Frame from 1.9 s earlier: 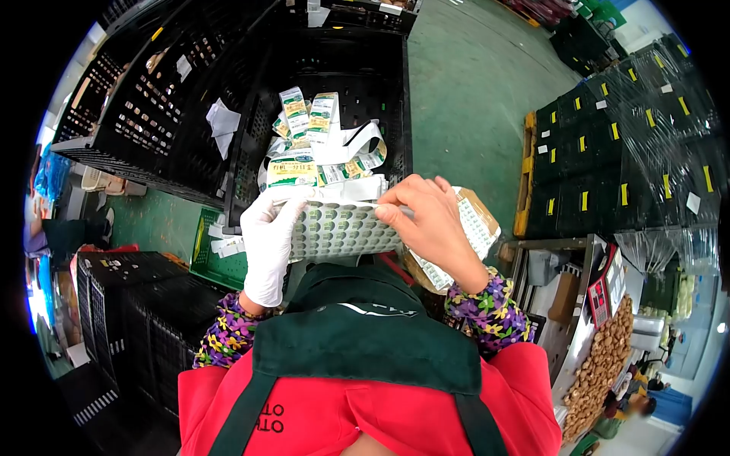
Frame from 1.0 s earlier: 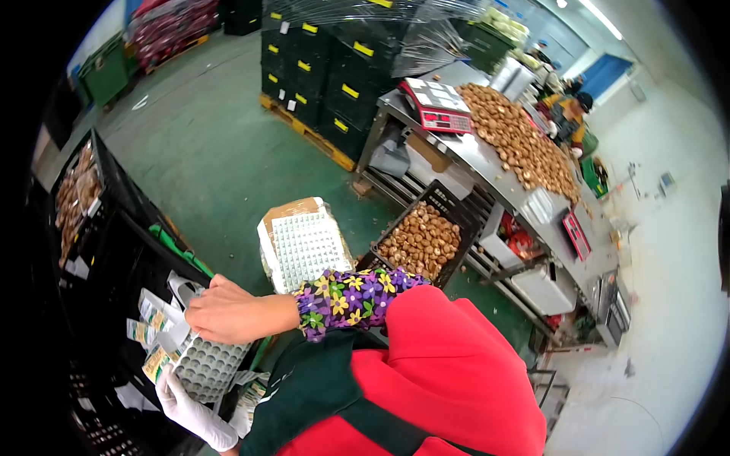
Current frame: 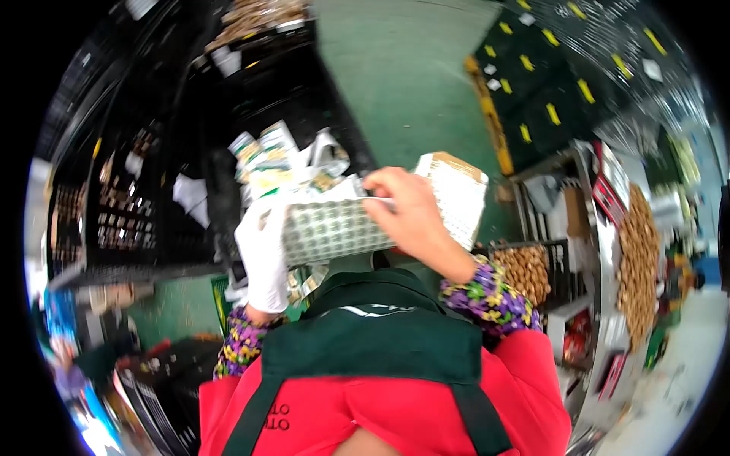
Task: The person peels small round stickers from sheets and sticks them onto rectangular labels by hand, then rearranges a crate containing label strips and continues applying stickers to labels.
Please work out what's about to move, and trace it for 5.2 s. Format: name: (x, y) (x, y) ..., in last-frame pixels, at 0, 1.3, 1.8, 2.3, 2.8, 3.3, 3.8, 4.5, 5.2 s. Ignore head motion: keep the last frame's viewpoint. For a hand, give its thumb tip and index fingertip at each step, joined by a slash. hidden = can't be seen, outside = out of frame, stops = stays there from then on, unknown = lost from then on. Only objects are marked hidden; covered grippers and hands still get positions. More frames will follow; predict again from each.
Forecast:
sheet of small round stickers: (336, 229) (327, 239) (308, 244) (316, 244) (325, 270) (292, 256) (317, 251) (310, 249) (294, 259)
long strip of rectangular labels: (279, 173) (268, 184) (258, 195) (256, 195) (252, 195) (242, 217) (258, 206) (249, 224) (247, 225)
left hand: (283, 204)/(286, 200) (276, 214)/(278, 205) (277, 217)/(279, 212) (286, 221)/(289, 214) (305, 268)/(301, 258) (284, 259)/(279, 248) (305, 273)/(301, 258) (303, 269)/(297, 258) (295, 262)/(291, 250)
right hand: (370, 200)/(371, 190) (369, 202)/(377, 200) (322, 212)/(306, 205) (315, 160)/(318, 165) (236, 130)/(244, 136) (263, 217)/(285, 213) (266, 163)/(268, 166) (255, 232)/(260, 231) (267, 228)/(262, 212)

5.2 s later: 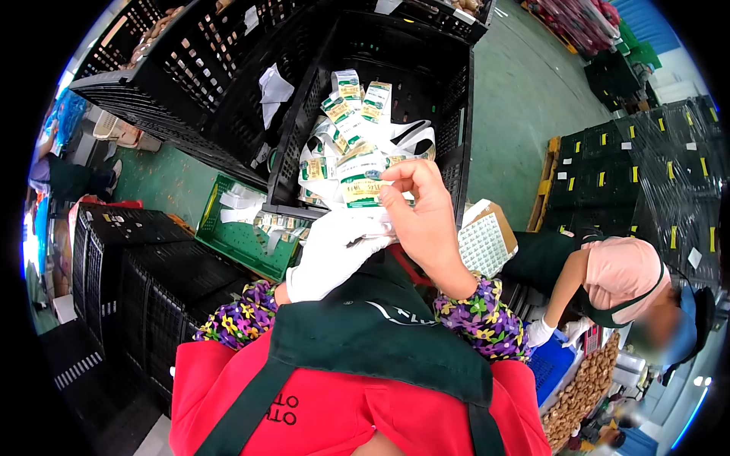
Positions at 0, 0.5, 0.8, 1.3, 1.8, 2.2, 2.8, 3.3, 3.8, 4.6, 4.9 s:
sheet of small round stickers: (386, 238) (377, 224) (378, 221) (376, 224) (364, 217) (361, 214) (360, 211) (364, 223) (406, 245) (400, 237) (397, 244)
long strip of rectangular labels: (360, 174) (348, 152) (356, 149) (354, 150) (346, 152) (341, 147) (342, 149) (348, 147) (374, 171) (369, 166) (372, 164)
left hand: (384, 242)/(388, 228) (348, 198)/(353, 186) (342, 183)/(349, 175) (337, 183)/(343, 171) (332, 185)/(335, 170) (320, 177)/(322, 167) (321, 175)/(323, 167) (326, 175)/(332, 167) (389, 239)/(394, 224) (384, 234)/(386, 222) (374, 224)/(378, 212)
right hand: (383, 194)/(388, 175) (425, 189)/(423, 186) (416, 215)/(423, 208) (414, 210)/(417, 205) (404, 218)/(416, 214) (409, 212)/(420, 208) (404, 204)/(413, 198) (420, 209)/(420, 204) (397, 163)/(435, 110) (396, 180)/(407, 174) (403, 180)/(417, 170)

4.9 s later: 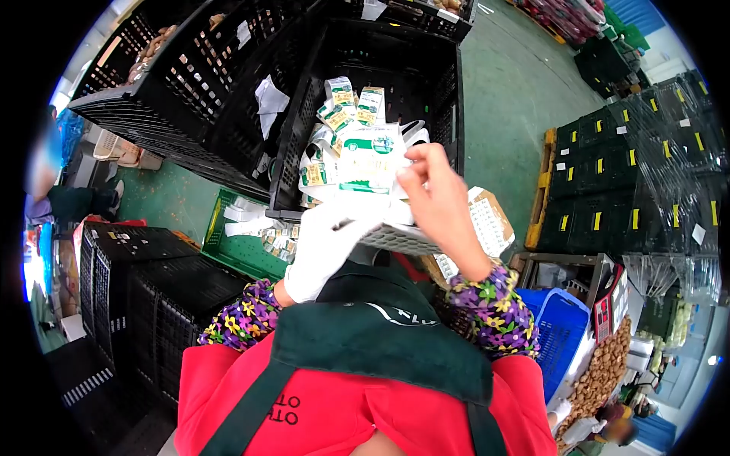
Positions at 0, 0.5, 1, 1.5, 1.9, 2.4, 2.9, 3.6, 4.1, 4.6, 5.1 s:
sheet of small round stickers: (397, 238) (376, 225) (375, 228) (391, 232) (410, 268) (393, 234) (400, 275) (395, 249) (398, 267) (406, 261) (372, 218)
long strip of rectangular labels: (367, 162) (353, 157) (364, 157) (368, 156) (400, 151) (360, 170) (393, 161) (350, 176) (357, 165) (360, 181) (349, 151)
left hand: (373, 220)/(377, 208) (348, 193)/(349, 191) (369, 197)/(368, 194) (363, 195)/(365, 201) (390, 247)/(392, 247) (380, 226)/(380, 227) (385, 256)/(383, 253) (378, 239)/(374, 233) (376, 239)/(380, 235) (383, 244)/(382, 239) (301, 172)/(312, 176)
right hand: (398, 176)/(411, 165) (406, 213)/(412, 205) (384, 200)/(383, 191) (418, 187)/(423, 186) (428, 68)/(423, 76) (384, 185)/(390, 193) (410, 122)/(402, 134) (389, 173)/(390, 180) (415, 157)/(421, 140) (393, 191)/(395, 171) (472, 212)/(469, 191)

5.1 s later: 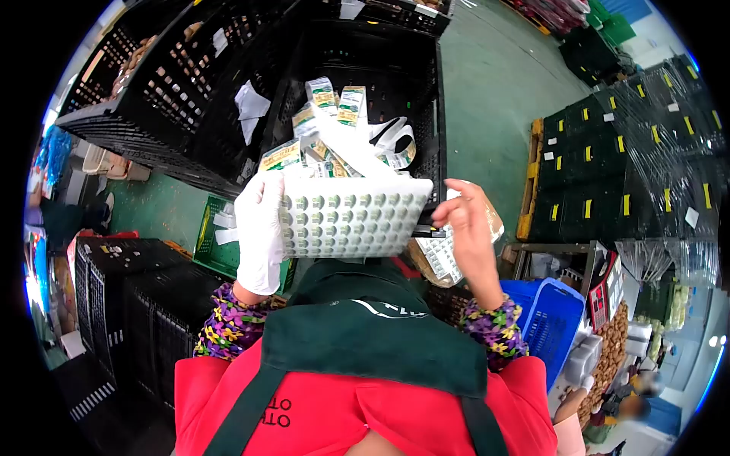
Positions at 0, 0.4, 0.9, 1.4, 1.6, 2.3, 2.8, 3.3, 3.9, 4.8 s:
sheet of small round stickers: (351, 218) (371, 218) (368, 232) (372, 234) (368, 229) (367, 228) (393, 269) (380, 236) (401, 276) (394, 244)
long strip of rectangular labels: (325, 152) (353, 147) (348, 151) (351, 149) (350, 152) (343, 149) (385, 157) (349, 174) (369, 168) (347, 173)
left hand: (278, 175)/(290, 179) (291, 170)/(305, 173) (303, 188)/(304, 187) (310, 189)/(316, 188) (311, 190)/(316, 188) (313, 180)/(320, 180) (374, 253)/(376, 247) (367, 230)/(371, 220) (380, 262)/(379, 258) (368, 245)/(367, 238)
right hand: (451, 206)/(449, 185) (425, 219)/(441, 184) (433, 204)/(429, 208) (435, 198)/(432, 218) (439, 204)/(441, 189) (430, 205)/(434, 202) (413, 73)/(405, 82) (379, 182)/(383, 192) (385, 137)/(380, 140) (356, 175)/(355, 175)

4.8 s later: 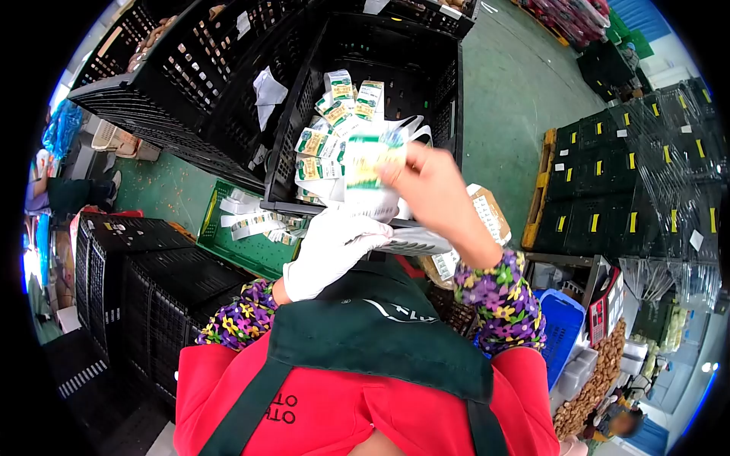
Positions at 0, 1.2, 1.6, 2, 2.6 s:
sheet of small round stickers: (408, 241) (385, 225) (374, 203) (373, 204) (411, 231)
long strip of rectangular labels: (367, 165) (348, 153) (345, 141) (350, 143) (372, 155)
left hand: (382, 240)/(381, 232) (357, 204)/(357, 195) (332, 177)/(337, 171) (341, 181)/(344, 174) (384, 221)/(388, 214)
right hand: (377, 168)/(374, 168) (418, 171)/(416, 159) (429, 202)/(436, 193) (415, 193)/(415, 181) (387, 130)/(389, 133)

